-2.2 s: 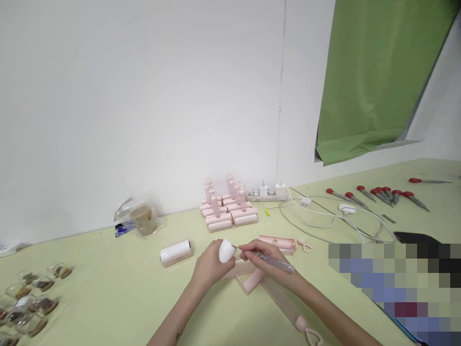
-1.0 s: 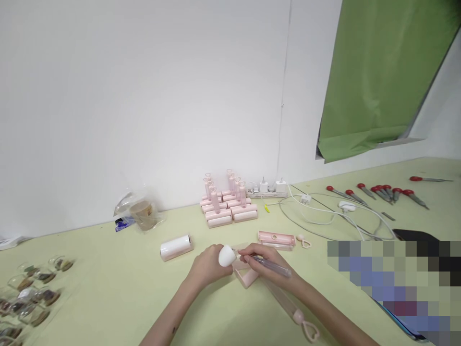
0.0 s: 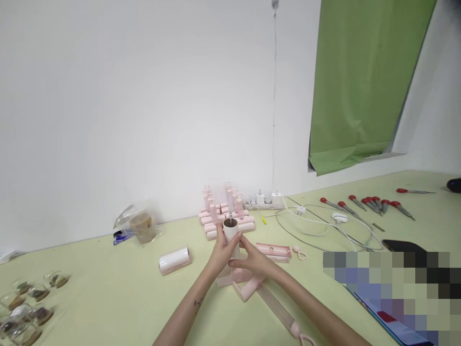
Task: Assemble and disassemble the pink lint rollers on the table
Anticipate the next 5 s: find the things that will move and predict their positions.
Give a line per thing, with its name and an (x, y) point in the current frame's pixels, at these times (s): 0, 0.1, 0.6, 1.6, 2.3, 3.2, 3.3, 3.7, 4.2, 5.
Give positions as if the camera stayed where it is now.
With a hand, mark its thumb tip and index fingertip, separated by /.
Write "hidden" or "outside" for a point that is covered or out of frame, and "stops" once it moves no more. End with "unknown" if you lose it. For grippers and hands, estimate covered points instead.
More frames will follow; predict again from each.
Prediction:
clear-handled screwdriver: (231, 219) (228, 218) (224, 217) (242, 235) (282, 289) hidden hidden hidden (270, 256) (264, 295)
white lint roll: (231, 234) (231, 233) (230, 232) (218, 221) (195, 275) (181, 266) (180, 265) (174, 261) stops
clear pink roller cover: (230, 278) (230, 278) (230, 278) (230, 278) (202, 285) hidden hidden hidden (176, 270) (176, 270)
pink roller bracket: (249, 288) (249, 288) (249, 288) (249, 288) (249, 288) hidden hidden hidden (233, 285) (227, 284)
translucent roller handle tube: (276, 307) (276, 307) (276, 307) (276, 307) (277, 307) hidden hidden hidden (258, 252) (245, 325)
pink heart-loop cap: (301, 335) (301, 335) (301, 335) (301, 335) (301, 335) hidden hidden hidden hidden (255, 302)
left hand: (239, 232)/(232, 222) (238, 230)/(230, 221) (238, 228)/(230, 219) (228, 221)/(214, 208) (199, 279)/(203, 267) unknown
right hand: (231, 260)/(231, 234) (229, 262)/(229, 237) (229, 260)/(228, 244) (241, 230)/(239, 233) (272, 286)/(277, 290) unknown

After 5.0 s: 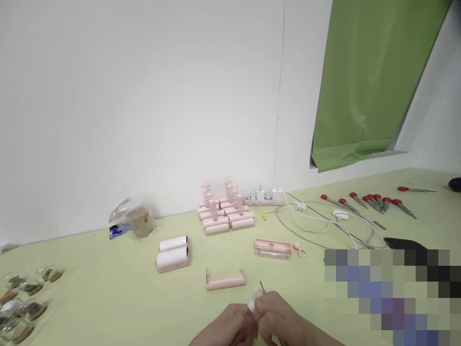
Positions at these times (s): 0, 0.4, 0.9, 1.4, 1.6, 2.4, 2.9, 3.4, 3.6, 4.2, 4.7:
clear-handled screwdriver: (265, 294) (263, 322) (269, 281) (273, 252) hidden hidden hidden hidden hidden hidden hidden
pink roller bracket: (226, 282) (226, 282) (226, 282) (226, 282) (226, 282) (234, 257) (240, 248) (263, 247) (265, 246) (271, 245) (277, 243)
translucent roller handle tube: (245, 325) (207, 311) (165, 296) (209, 304) (221, 305) (250, 261) (249, 260) hidden hidden hidden hidden
pink heart-loop cap: (255, 300) (252, 314) (304, 262) (261, 257) (275, 236) (289, 257) stops
pink roller bracket: (273, 246) (273, 246) (273, 246) (273, 246) (273, 246) (273, 246) (270, 245) (282, 240) (284, 238) (289, 232) (289, 232)
white lint roll: (243, 223) (243, 223) (243, 223) (243, 223) (243, 223) (243, 223) (243, 223) (243, 223) (243, 223) (240, 242) (238, 246)
clear pink roller cover: hidden hidden hidden hidden hidden hidden hidden hidden hidden (244, 251) (242, 281)
pink roller bracket: (241, 216) (241, 216) (241, 216) (241, 216) (241, 216) (241, 216) (241, 216) (241, 216) (241, 216) (237, 234) (241, 254)
translucent roller handle tube: (240, 204) (240, 204) (240, 204) (240, 204) (240, 204) (240, 204) (240, 204) (240, 204) (240, 204) (241, 221) (271, 251)
pink heart-loop cap: hidden hidden hidden hidden hidden hidden hidden (239, 191) (239, 191) (241, 210) (305, 257)
right hand: outside (253, 318)/(246, 321) (286, 255)/(294, 270) (264, 244)/(263, 252) (270, 221)/(267, 232) (269, 234)/(270, 234) (273, 243)/(269, 243) (280, 258)/(268, 244) (263, 227)/(261, 220) (238, 225)/(241, 223) (263, 256)/(258, 246)

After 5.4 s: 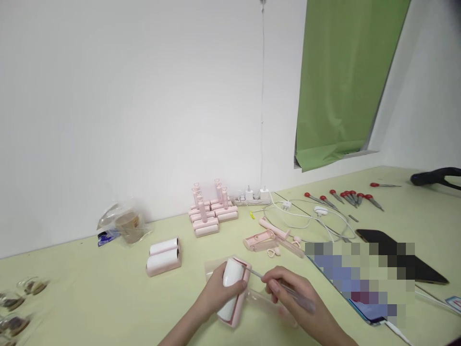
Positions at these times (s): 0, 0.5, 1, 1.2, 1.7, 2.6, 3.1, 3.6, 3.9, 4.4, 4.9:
clear-handled screwdriver: (287, 290) (288, 281) (288, 304) (296, 307) (281, 284) (260, 277) (258, 271) (255, 276) (259, 259) (222, 209) (243, 219)
white lint roll: (230, 286) (234, 288) (242, 288) (249, 285) (244, 267) (216, 268) (214, 267) (212, 273) (210, 262) (216, 239) (212, 235)
pink roller bracket: (241, 293) (245, 294) (253, 296) (259, 294) (259, 285) stops
translucent roller handle tube: (264, 304) (266, 302) hidden hidden hidden (283, 301) stops
pink heart-loop cap: (287, 314) (289, 314) hidden hidden hidden (315, 319) stops
left hand: (245, 284)/(242, 273) (246, 285)/(244, 272) (253, 282)/(249, 276) (261, 278)/(252, 275) (252, 260)/(243, 258) (222, 273)/(217, 265) (221, 273)/(218, 267) (216, 281)/(213, 277) (217, 271)/(213, 262) (227, 235)/(223, 228) (222, 229)/(217, 224)
right hand: (270, 283)/(264, 289) (268, 273)/(267, 278) (267, 286)/(252, 274) (274, 287)/(258, 273) (270, 273)/(259, 264) (244, 265)/(237, 276) (244, 258)/(238, 270) (240, 264)/(236, 278) (245, 248)/(243, 257) (219, 262)/(221, 236) (213, 261)/(215, 233)

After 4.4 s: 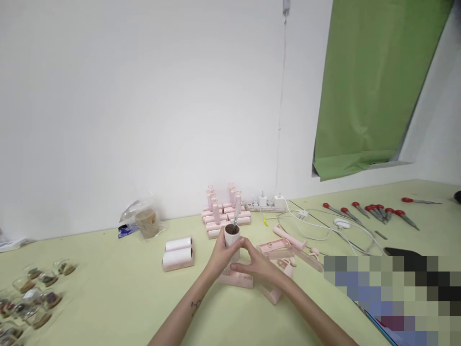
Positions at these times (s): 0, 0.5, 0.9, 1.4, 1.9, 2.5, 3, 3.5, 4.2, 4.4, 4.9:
clear-handled screwdriver: (237, 211) (258, 223) (279, 234) (304, 257) (316, 272) (302, 298) (292, 278) (278, 265) (262, 281) (245, 292) (250, 285)
white lint roll: (232, 239) (228, 235) (239, 251) (240, 276) (237, 270) (178, 274) (178, 260) stops
clear pink roller cover: (238, 279) (238, 279) (238, 279) (238, 279) (240, 282) (181, 284) (179, 269) stops
pink roller bracket: (278, 290) (278, 290) (278, 290) (278, 290) (278, 290) (278, 290) (247, 274) (245, 274) (241, 274) stops
translucent roller handle tube: (308, 302) (308, 302) (308, 302) (308, 302) (308, 302) (303, 295) (262, 294) (248, 293) (227, 291) (225, 295) (231, 290)
pink heart-loop cap: (338, 331) (338, 331) (338, 331) (338, 331) (338, 331) hidden hidden hidden (231, 262) (237, 271) (241, 279)
left hand: (242, 237)/(238, 230) (238, 231)/(232, 225) (244, 258)/(240, 240) (251, 291)/(249, 264) (248, 283)/(247, 261) (180, 281)/(185, 264) (230, 275)/(237, 283) unknown
right hand: (233, 264)/(235, 238) (227, 262)/(229, 235) (278, 221)/(272, 213) (297, 244)/(289, 238) (308, 260)/(301, 254) (292, 297)/(291, 287) (260, 297)/(258, 293) (259, 262)/(257, 268) (240, 319)/(238, 322) (234, 322)/(245, 335) (241, 278)/(246, 294)

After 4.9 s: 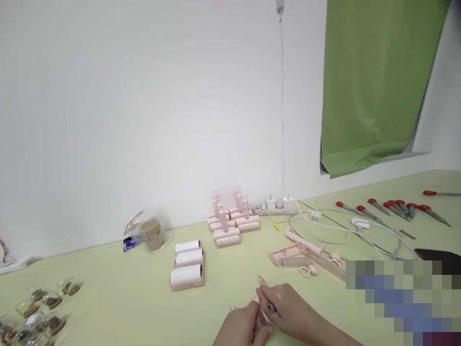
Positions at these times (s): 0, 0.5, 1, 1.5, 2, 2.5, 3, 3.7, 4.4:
clear-handled screwdriver: (268, 302) (296, 273) hidden hidden hidden hidden (308, 328) (299, 340) (315, 313)
pink roller bracket: (259, 297) (259, 297) (282, 296) (292, 275) (294, 274) (296, 273) stops
translucent roller handle tube: (249, 315) (242, 290) hidden hidden hidden hidden hidden hidden hidden
pink heart-loop cap: (258, 296) (293, 284) (278, 269) hidden hidden hidden hidden hidden hidden
white lint roll: (228, 240) (228, 240) (228, 240) (228, 240) (239, 289) (237, 269) (248, 334) (249, 340) (247, 282)
clear pink roller cover: hidden hidden hidden hidden (240, 296) (245, 292) (243, 282) stops
pink roller bracket: (226, 233) (226, 233) (226, 233) (226, 233) (238, 277) (242, 281) (263, 337) (265, 345) (289, 318)
translucent roller handle tube: (223, 220) (223, 220) (223, 220) (223, 220) (238, 259) (272, 280) outside hidden hidden
pink heart-loop cap: hidden (221, 207) (221, 207) (221, 207) (235, 239) (303, 281) hidden hidden hidden
left hand: (270, 329)/(270, 322) (241, 293)/(245, 279) (275, 313)/(276, 283) (298, 297)/(292, 253) (236, 295)/(216, 264) (224, 280)/(220, 264) (261, 316)/(255, 305) (266, 324)/(260, 310) (254, 287)/(246, 277)
right hand: (257, 295)/(265, 313) (286, 265)/(286, 270) (292, 278)/(287, 279) (241, 236)/(239, 232) (251, 288)/(246, 267) (258, 267)/(252, 262) (298, 313)/(294, 323) (280, 328)/(276, 336) (289, 293)/(284, 305)

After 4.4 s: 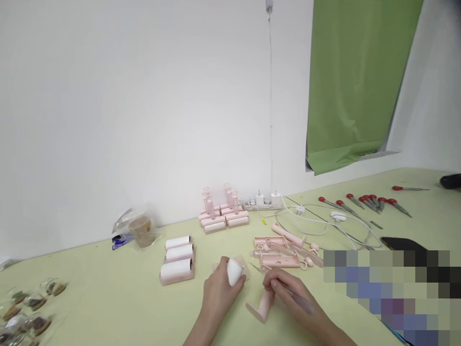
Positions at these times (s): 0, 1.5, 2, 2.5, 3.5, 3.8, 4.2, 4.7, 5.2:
clear-handled screwdriver: (292, 295) (238, 253) (272, 251) (290, 310) (274, 306) (269, 287) (259, 305) (284, 314) (276, 251)
white lint roll: (233, 272) (209, 229) (225, 284) (178, 266) stops
clear pink roller cover: (242, 266) (242, 266) (230, 300) hidden hidden hidden hidden hidden hidden
translucent roller handle tube: hidden (295, 312) (295, 312) (283, 304) (259, 285) (242, 311) (243, 313) (227, 305) (232, 278)
pink heart-loop cap: hidden hidden (324, 331) (300, 305) (259, 260) (243, 280) (248, 296) (263, 297) (273, 264)
left hand: (240, 276)/(233, 268) (218, 228)/(207, 218) (232, 297)/(227, 281) (181, 274)/(180, 254) (243, 264)/(242, 262) (254, 287)/(251, 288) (264, 321)/(261, 325) (245, 297)/(239, 300) (242, 261)/(237, 257)
right hand: (270, 280)/(266, 291) (237, 242)/(233, 244) (267, 243)/(259, 240) (292, 312)/(288, 307) (264, 284)/(247, 279) (266, 343)/(276, 340) (244, 294)/(243, 298) (251, 270)/(266, 289) (267, 243)/(269, 254)

